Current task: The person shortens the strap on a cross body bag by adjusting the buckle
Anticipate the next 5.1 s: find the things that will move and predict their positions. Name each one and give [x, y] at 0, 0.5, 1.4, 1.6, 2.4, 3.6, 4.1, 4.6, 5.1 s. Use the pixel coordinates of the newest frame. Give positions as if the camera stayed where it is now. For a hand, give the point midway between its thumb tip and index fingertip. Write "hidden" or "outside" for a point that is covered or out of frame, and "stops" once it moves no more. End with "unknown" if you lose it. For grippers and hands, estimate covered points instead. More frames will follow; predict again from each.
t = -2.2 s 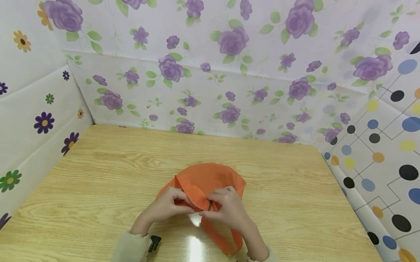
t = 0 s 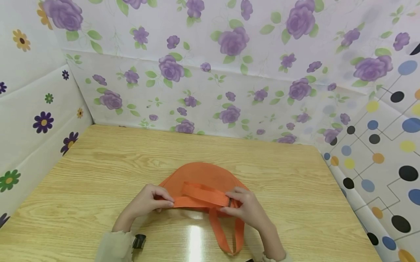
left hand: [172, 202] [169, 200] [165, 200] [163, 201] [166, 204] [204, 205] [217, 202] [223, 204] [224, 207]
right hand: [218, 203] [224, 200] [232, 200] [234, 199] [234, 198] [232, 199] stops

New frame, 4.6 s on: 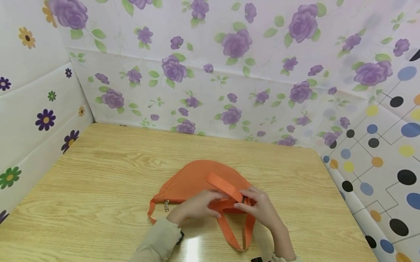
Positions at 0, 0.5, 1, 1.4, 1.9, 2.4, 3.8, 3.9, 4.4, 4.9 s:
left hand: [224, 205] [225, 207] [223, 210] [219, 209] [218, 205] [212, 203] [188, 200] [187, 200] [180, 201] [173, 201]

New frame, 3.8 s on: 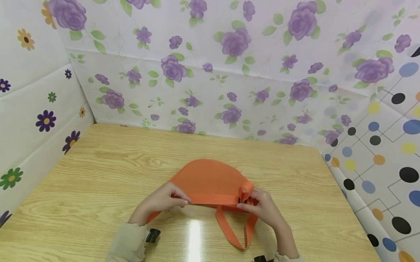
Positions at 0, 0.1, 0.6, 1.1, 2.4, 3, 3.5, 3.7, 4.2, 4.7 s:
left hand: [189, 200] [187, 200] [181, 200] [173, 201] [181, 196] [196, 201] [209, 200] [214, 199] [222, 200] [216, 201]

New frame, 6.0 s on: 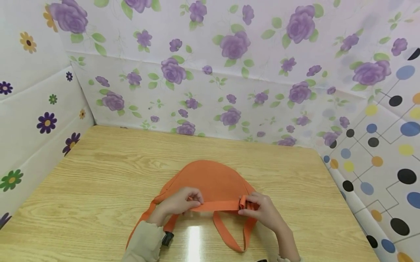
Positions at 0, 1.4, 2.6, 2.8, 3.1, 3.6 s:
left hand: [200, 203] [187, 203] [178, 200] stops

